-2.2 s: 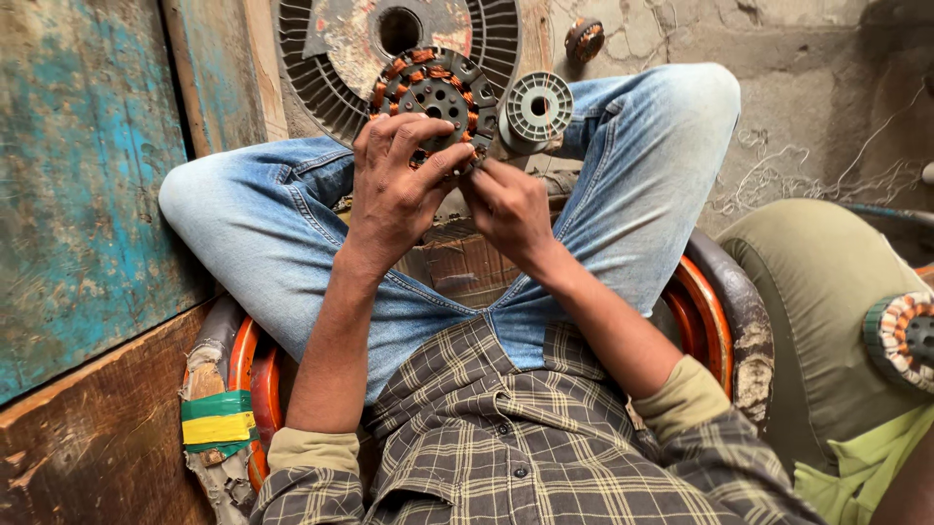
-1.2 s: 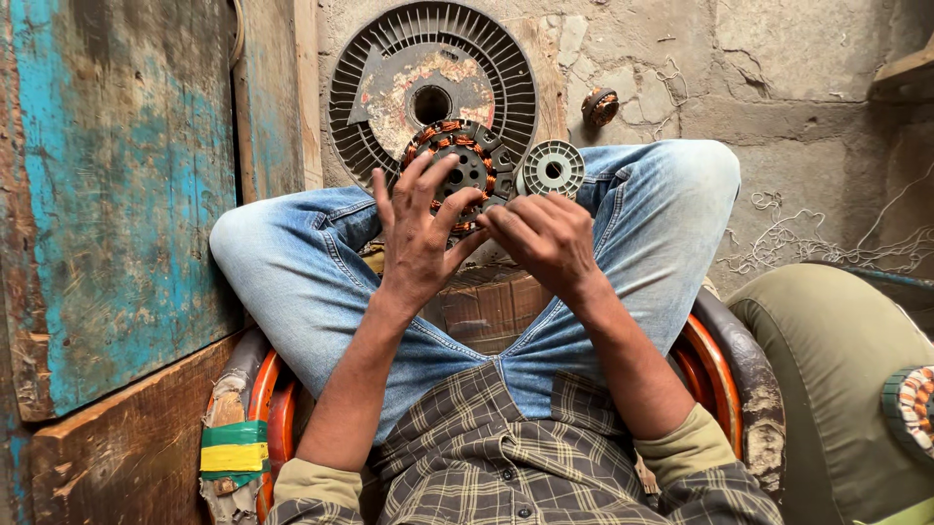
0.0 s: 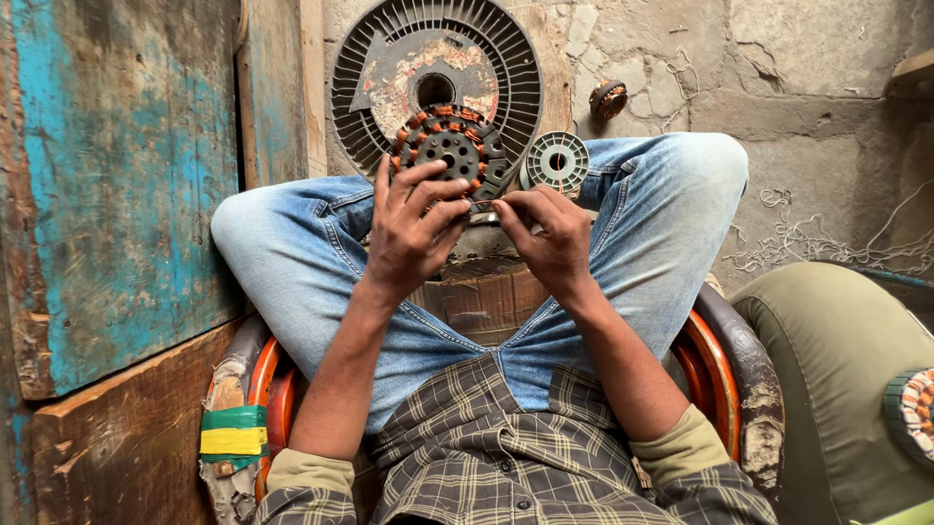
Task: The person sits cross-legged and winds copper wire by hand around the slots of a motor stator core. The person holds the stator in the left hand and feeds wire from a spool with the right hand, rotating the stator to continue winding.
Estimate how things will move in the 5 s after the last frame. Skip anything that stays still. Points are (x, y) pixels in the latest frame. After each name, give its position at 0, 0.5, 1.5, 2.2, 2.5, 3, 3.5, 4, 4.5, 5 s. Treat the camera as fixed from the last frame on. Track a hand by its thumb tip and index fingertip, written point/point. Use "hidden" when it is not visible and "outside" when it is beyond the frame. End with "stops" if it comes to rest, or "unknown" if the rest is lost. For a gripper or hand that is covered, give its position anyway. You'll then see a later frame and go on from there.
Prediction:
thin copper wire: (486, 204) (499, 202) (524, 206) (484, 191) (499, 187) (502, 198) (481, 224) (481, 218) (495, 183) (506, 194)
left hand: (470, 220)/(468, 206) (476, 222)/(485, 206) (469, 223)/(481, 198) (480, 234)/(483, 201) (481, 228)/(487, 203) (483, 227)/(486, 203) (481, 227)/(476, 195) (475, 224)/(477, 200) (490, 221)/(481, 198) (486, 221)/(491, 203)
right hand: (496, 203)/(501, 200) (506, 202)/(513, 198) (478, 239)/(482, 229) (487, 193)/(503, 189) (503, 190)/(508, 183) (496, 214)/(502, 209) (471, 248)/(475, 237) (484, 230)/(486, 220) (501, 183)/(508, 176) (508, 194)/(510, 189)

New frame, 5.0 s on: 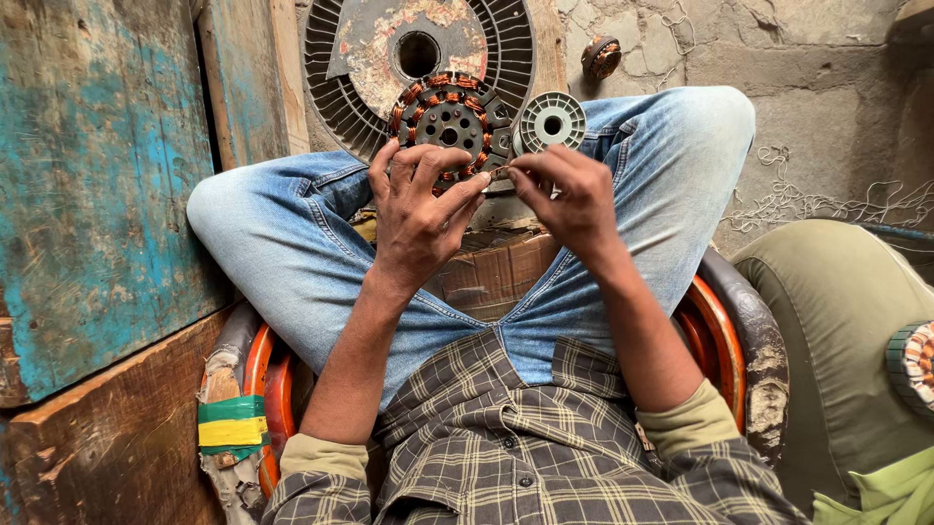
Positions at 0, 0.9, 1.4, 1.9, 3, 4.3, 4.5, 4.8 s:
thin copper wire: (505, 169) (466, 217) (468, 191) (513, 159) (503, 188) (479, 190) (476, 179) (486, 173)
left hand: (484, 200)/(489, 180) (466, 208)/(480, 176) (469, 210)/(474, 177) (484, 198)/(476, 181) (471, 192)/(490, 170) (458, 202)/(465, 174) (467, 206)/(467, 174) (477, 204)/(474, 175)
right hand: (507, 169)/(508, 163) (461, 244)/(470, 242) (474, 209)/(483, 202) (523, 157)/(524, 149) (511, 186)/(508, 180) (484, 195)/(482, 189) (479, 179)/(485, 173) (487, 173)/(496, 165)

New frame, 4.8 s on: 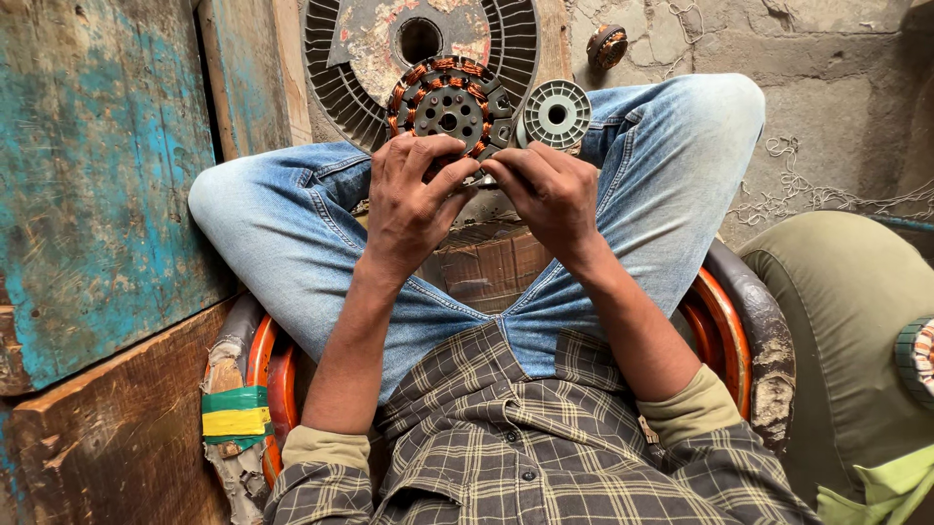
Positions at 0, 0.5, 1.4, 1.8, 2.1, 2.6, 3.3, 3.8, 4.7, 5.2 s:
thin copper wire: (485, 163) (497, 166) (490, 163) (481, 169) (478, 176) (463, 181) (485, 171) (482, 155) (557, 117) (532, 85)
left hand: (476, 196)/(472, 166) (471, 183)/(481, 166) (467, 184)/(481, 167) (465, 182)/(475, 155) (455, 185)/(465, 157) (456, 188)/(466, 160) (464, 185)/(476, 165) stops
right hand: (485, 163)/(494, 155) (500, 164)/(512, 167) (487, 173)/(495, 168) (472, 193)/(478, 183) (471, 201)/(475, 191) (466, 194)/(476, 185) (487, 173)/(502, 167) (481, 155)/(498, 144) (583, 107)/(583, 103) (583, 9)/outside

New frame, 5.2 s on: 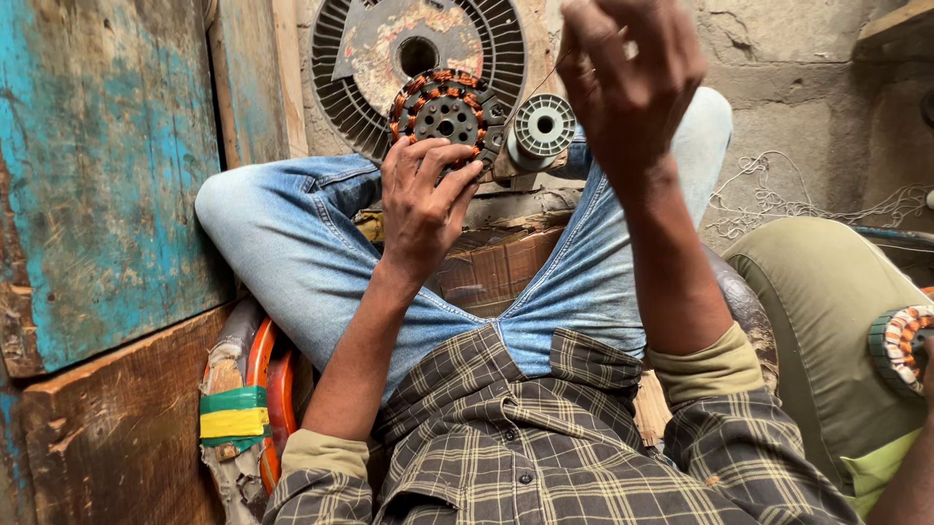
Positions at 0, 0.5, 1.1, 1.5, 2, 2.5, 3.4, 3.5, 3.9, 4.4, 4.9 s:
round stator with copper coils: (447, 127) (448, 128) (447, 134) (447, 136) (444, 135) (446, 137) (443, 138) (443, 138) (449, 135) (463, 129) (466, 119)
thin copper wire: (536, 90) (592, 57) (631, 35) (649, 43) (645, 42) (650, 44) (790, 109) (806, 116) (869, 146) (765, 172) (627, 205)
small grey plastic wire spool: (541, 128) (541, 128) (543, 130) (556, 134) (566, 130) (551, 125) stops

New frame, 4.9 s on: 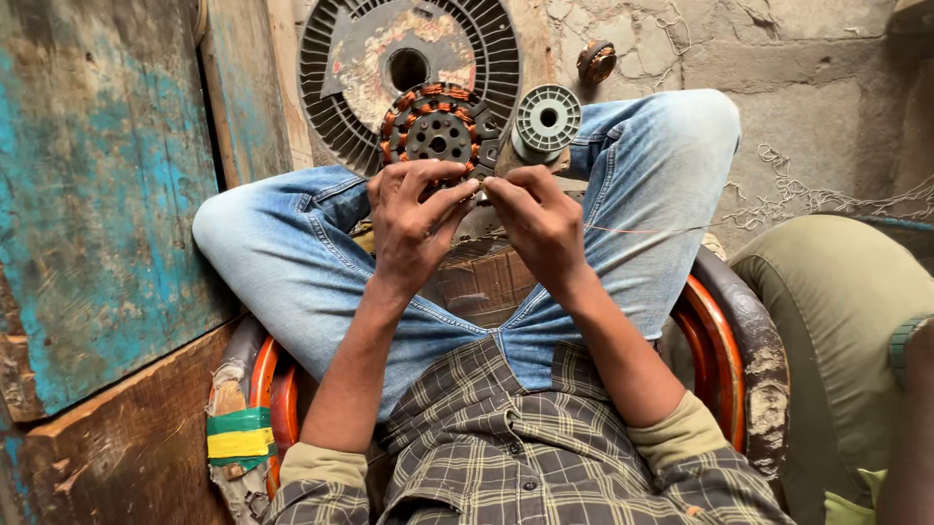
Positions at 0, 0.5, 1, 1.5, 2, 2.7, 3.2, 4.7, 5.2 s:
round stator with copper coils: (439, 143) (432, 155) (444, 152) (444, 156) (451, 153) (446, 156) stops
thin copper wire: (613, 229) (618, 234) (635, 246) (619, 252) (623, 251) (501, 159) (512, 173) (631, 222) (635, 229)
left hand: (473, 205)/(472, 183) (477, 204)/(482, 178) (479, 229)/(491, 141) (487, 212)/(486, 151) (497, 218)/(497, 168) (491, 220)/(491, 186) (489, 214)/(488, 184) (490, 218)/(488, 181) (491, 219)/(494, 187)
right hand: (491, 189)/(492, 174) (499, 174)/(503, 170) (501, 172)/(502, 182) (509, 170)/(509, 181) (515, 169)/(516, 182) (501, 154)/(520, 154) (513, 180)/(518, 168) (503, 176)/(510, 168) (519, 184)/(518, 173)

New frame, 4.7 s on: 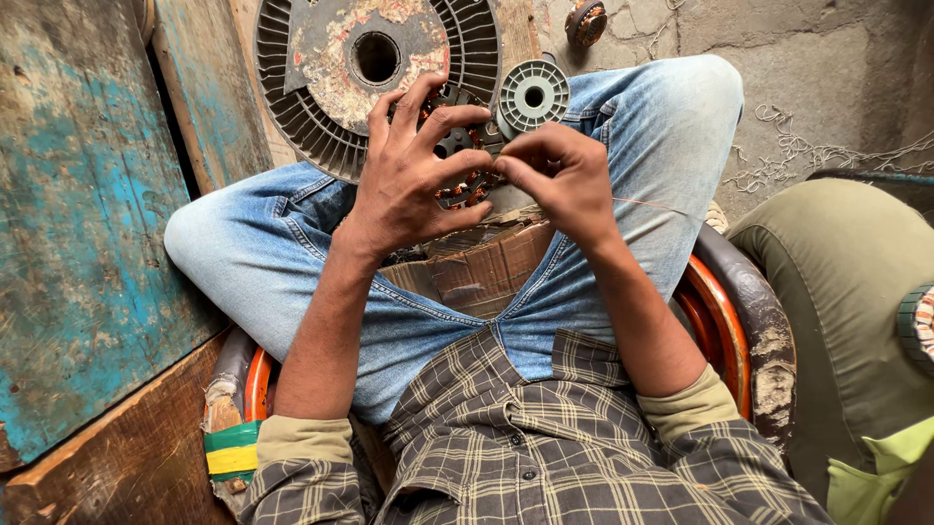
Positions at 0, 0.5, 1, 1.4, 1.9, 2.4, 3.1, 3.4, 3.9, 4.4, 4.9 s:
thin copper wire: (635, 201) (640, 208) (622, 211) (627, 204) (646, 178) (637, 182) (631, 180) (628, 162) (651, 148) (636, 159) (486, 193)
right hand: (501, 161)/(507, 153) (518, 168)/(515, 158) (495, 202)/(489, 187) (500, 195)/(496, 188) (509, 148)/(513, 143) (502, 168)/(503, 162) (495, 204)/(491, 191) (495, 190)/(496, 185) (505, 147)/(510, 145) (504, 170)/(504, 158) (492, 206)/(488, 195)

